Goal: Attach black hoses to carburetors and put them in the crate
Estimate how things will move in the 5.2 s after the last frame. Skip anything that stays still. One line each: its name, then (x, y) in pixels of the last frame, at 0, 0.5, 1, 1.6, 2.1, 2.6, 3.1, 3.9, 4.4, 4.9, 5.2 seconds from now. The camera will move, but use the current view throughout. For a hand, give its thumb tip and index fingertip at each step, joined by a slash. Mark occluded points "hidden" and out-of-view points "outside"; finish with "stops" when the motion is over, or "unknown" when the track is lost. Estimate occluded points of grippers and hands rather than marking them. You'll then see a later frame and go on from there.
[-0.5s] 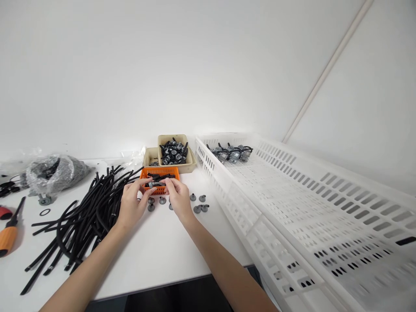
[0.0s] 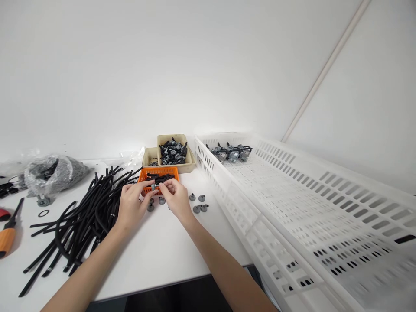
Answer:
right hand: (161, 183)/(163, 189) (162, 181)/(169, 197) (169, 173)/(159, 181) (170, 174)/(159, 181) (168, 175)/(155, 181) (168, 175)/(156, 183) (169, 175)/(163, 190) (163, 180)/(166, 193) (159, 183)/(159, 193) (155, 189)/(152, 185) (154, 189)/(152, 186)

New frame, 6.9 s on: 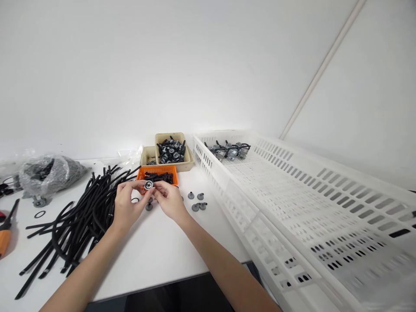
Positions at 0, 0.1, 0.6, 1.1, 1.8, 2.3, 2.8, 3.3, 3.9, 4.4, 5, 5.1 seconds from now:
right hand: (152, 189)/(148, 187) (153, 189)/(148, 187) (150, 192)/(146, 190) (151, 191)/(148, 188) (151, 192)/(151, 192) (150, 194)/(155, 193) (153, 191)/(150, 188) (152, 191)/(152, 190) (153, 194)/(161, 194) (154, 193)/(155, 193) (158, 191)/(148, 194) (157, 190)/(146, 192)

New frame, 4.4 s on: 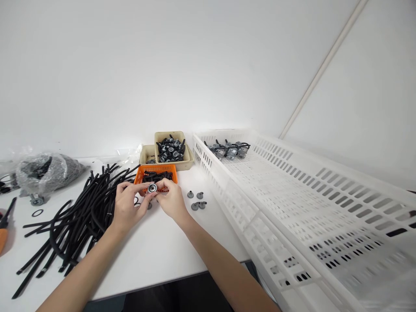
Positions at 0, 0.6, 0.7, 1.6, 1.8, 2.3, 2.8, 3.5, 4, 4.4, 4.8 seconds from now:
left hand: (151, 191)/(149, 186) (149, 189)/(147, 185) (148, 189)/(146, 185) (149, 190)/(146, 183) (149, 190)/(145, 184) (150, 190)/(147, 184) (153, 190)/(151, 180) (151, 189)/(152, 184) (152, 189)/(153, 183) (152, 189)/(153, 183) (153, 189)/(147, 178)
right hand: (153, 191)/(155, 192) (157, 190)/(147, 193) (157, 189)/(145, 191) (156, 189)/(149, 186) (157, 190)/(148, 186) (160, 191)/(147, 188) (162, 189)/(149, 184) (162, 185)/(150, 182) (162, 184)/(151, 181) (160, 185)/(151, 182) (159, 187)/(151, 181)

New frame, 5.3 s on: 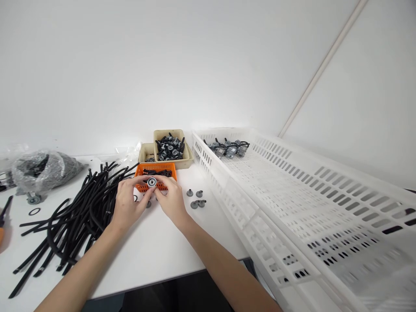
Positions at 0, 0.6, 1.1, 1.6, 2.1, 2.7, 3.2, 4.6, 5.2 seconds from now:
right hand: (156, 187)/(149, 177) (157, 185)/(151, 177) (157, 186)/(153, 184) (155, 188)/(153, 187) (158, 188)/(152, 182) (160, 187)/(155, 183) (157, 188)/(155, 185) (150, 185)/(153, 175) (151, 185)/(151, 170)

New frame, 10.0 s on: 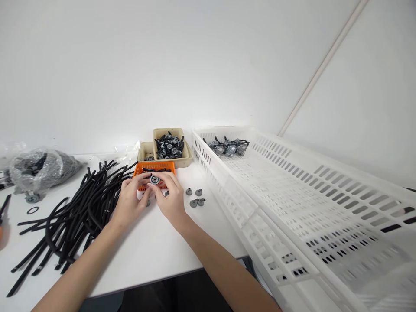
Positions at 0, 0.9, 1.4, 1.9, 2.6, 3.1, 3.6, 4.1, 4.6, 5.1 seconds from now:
small round metal carburetor part with black ring: (155, 180) (163, 175) (163, 176) (157, 180) (154, 182) (154, 182) (150, 181) (150, 179) (149, 180) (147, 182)
right hand: (154, 183)/(150, 173) (159, 177)/(159, 167) (158, 179)/(159, 170) (154, 184)/(152, 172) (154, 185)/(151, 174) (157, 185)/(153, 172) (154, 186)/(153, 171) (155, 183)/(150, 175) (154, 184)/(151, 178) (152, 185)/(150, 183)

